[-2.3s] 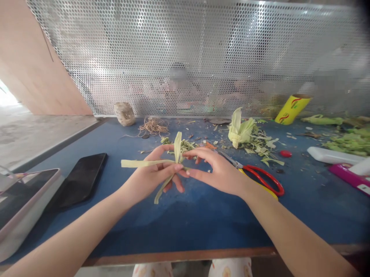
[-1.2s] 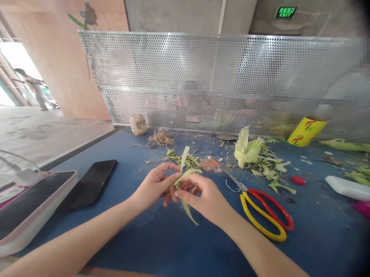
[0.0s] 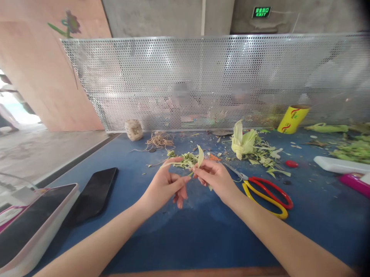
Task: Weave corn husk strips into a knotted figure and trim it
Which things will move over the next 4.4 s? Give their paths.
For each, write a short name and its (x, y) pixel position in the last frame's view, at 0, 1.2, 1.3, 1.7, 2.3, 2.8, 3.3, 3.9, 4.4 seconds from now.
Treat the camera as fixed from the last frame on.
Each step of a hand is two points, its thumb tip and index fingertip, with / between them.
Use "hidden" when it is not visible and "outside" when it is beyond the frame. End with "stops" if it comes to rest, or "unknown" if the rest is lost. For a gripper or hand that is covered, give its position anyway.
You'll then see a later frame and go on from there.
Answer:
knotted pale green corn husk strips: (195, 169) (191, 174) (191, 174) (188, 175) (185, 174) (190, 175) (189, 177) (189, 178) (182, 172)
left hand: (191, 176)/(185, 163) (190, 183)/(190, 176) (189, 183)/(191, 174) (193, 182)/(193, 172) (187, 178)/(188, 174) (190, 180)/(192, 174) (190, 182)/(189, 180) (194, 183)/(191, 181) (187, 172)/(184, 174)
right hand: (193, 169)/(193, 173) (195, 173)/(189, 172) (195, 173)/(189, 174) (195, 178)/(189, 176) (192, 184)/(192, 181) (198, 175)/(194, 166) (193, 180)/(194, 183) (192, 183)/(195, 186) (196, 176)/(199, 170)

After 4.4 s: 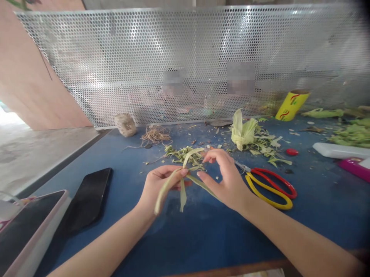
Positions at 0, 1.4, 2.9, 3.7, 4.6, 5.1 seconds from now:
knotted pale green corn husk strips: (184, 171) (191, 172) (202, 170) (199, 177) (191, 169) (189, 173)
left hand: (190, 170)/(186, 172) (192, 169)/(196, 180) (200, 181)/(197, 170) (204, 183)/(204, 183) (193, 171)/(193, 170) (191, 172)/(190, 172)
right hand: (199, 174)/(203, 167) (197, 178)/(194, 169) (203, 166)/(202, 171) (197, 175)/(197, 178) (203, 173)/(193, 165) (201, 184)/(195, 186)

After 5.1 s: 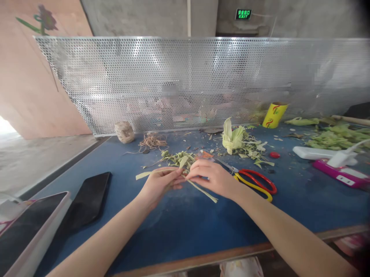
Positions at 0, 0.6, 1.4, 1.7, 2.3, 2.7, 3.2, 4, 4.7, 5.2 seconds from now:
knotted pale green corn husk strips: (182, 172) (182, 172) (187, 173) (184, 173) (190, 179) (190, 182) (187, 184) (185, 189) (185, 186) (190, 187)
left hand: (184, 171)/(184, 172) (185, 171)/(189, 169) (189, 176)/(185, 172) (185, 175)/(183, 172) (192, 184)/(194, 181) (191, 184)/(191, 185) (196, 188)/(197, 191) (205, 200)/(204, 206) unknown
right hand: (192, 180)/(187, 182) (185, 185)/(180, 187) (192, 169)/(191, 159) (194, 178)/(187, 179) (190, 178)/(189, 171) (194, 176)/(189, 170) (195, 179)/(187, 173) (186, 195)/(175, 182) (179, 192)/(171, 181) (200, 183)/(182, 183)

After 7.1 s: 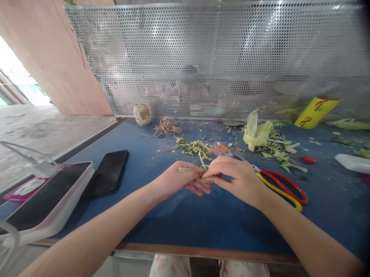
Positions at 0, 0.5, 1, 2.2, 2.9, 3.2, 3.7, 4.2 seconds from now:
knotted pale green corn husk strips: (203, 173) (203, 173) (206, 169) (206, 168) (223, 152) (214, 160) (210, 161) (221, 150)
left hand: (210, 171)/(210, 184) (208, 170)/(209, 180) (208, 188)/(212, 180) (208, 180)/(196, 162) (208, 179)/(196, 162) (211, 177)/(196, 167) (207, 170)/(202, 175) (208, 171)/(205, 190)
right hand: (210, 177)/(205, 177) (211, 176)/(208, 180) (211, 176)/(209, 180) (205, 180)/(202, 177) (216, 160)/(216, 160) (208, 170)/(207, 167) (207, 172)/(206, 167) (219, 154)/(217, 154)

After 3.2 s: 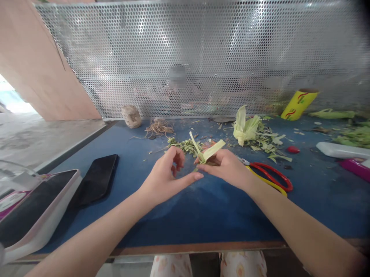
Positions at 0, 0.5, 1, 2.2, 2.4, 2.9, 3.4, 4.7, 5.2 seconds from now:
knotted pale green corn husk strips: (203, 158) (199, 159) (208, 148) (188, 161) (188, 159) (196, 164) (200, 173) (203, 159) (201, 162)
left hand: (200, 175)/(185, 167) (196, 168)/(192, 174) (196, 170)/(194, 188) (195, 165)/(195, 166) (193, 161)/(192, 165) (194, 163)/(195, 182) (201, 174)/(201, 188) (205, 176)/(201, 171) (201, 176)/(194, 169)
right hand: (197, 168)/(196, 165) (196, 170)/(195, 166) (206, 152)/(206, 152) (201, 165)/(199, 168) (204, 162)/(203, 167) (194, 172)/(188, 164) (200, 161)/(194, 160) (199, 160)/(200, 161) (198, 169)/(197, 163)

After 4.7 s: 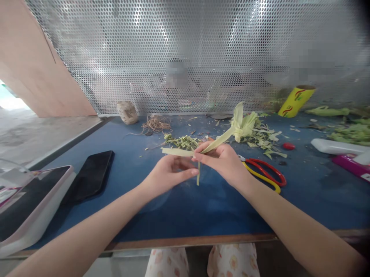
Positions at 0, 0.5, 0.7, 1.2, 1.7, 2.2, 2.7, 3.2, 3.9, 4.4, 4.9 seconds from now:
knotted pale green corn husk strips: (198, 155) (195, 158) (198, 155) (196, 158) (192, 157) (192, 156) (189, 157) (190, 160) (189, 159) (188, 164) (189, 158)
left hand: (199, 172)/(196, 167) (195, 172)/(189, 165) (194, 173)/(186, 152) (199, 169)/(193, 152) (192, 160)/(187, 158) (190, 161)/(189, 157) (189, 160)/(188, 161) (192, 165)/(189, 167) (186, 156)/(189, 158) (191, 168)/(189, 169) (187, 157)/(188, 158)
right hand: (193, 156)/(195, 157) (193, 165)/(192, 159) (196, 159)/(196, 154) (194, 158)/(183, 156) (193, 160)/(191, 160) (194, 158)/(192, 161) (192, 162)/(194, 157) (190, 172)/(198, 176) (195, 169)/(199, 177) (194, 173)/(200, 183) (191, 166)/(191, 155)

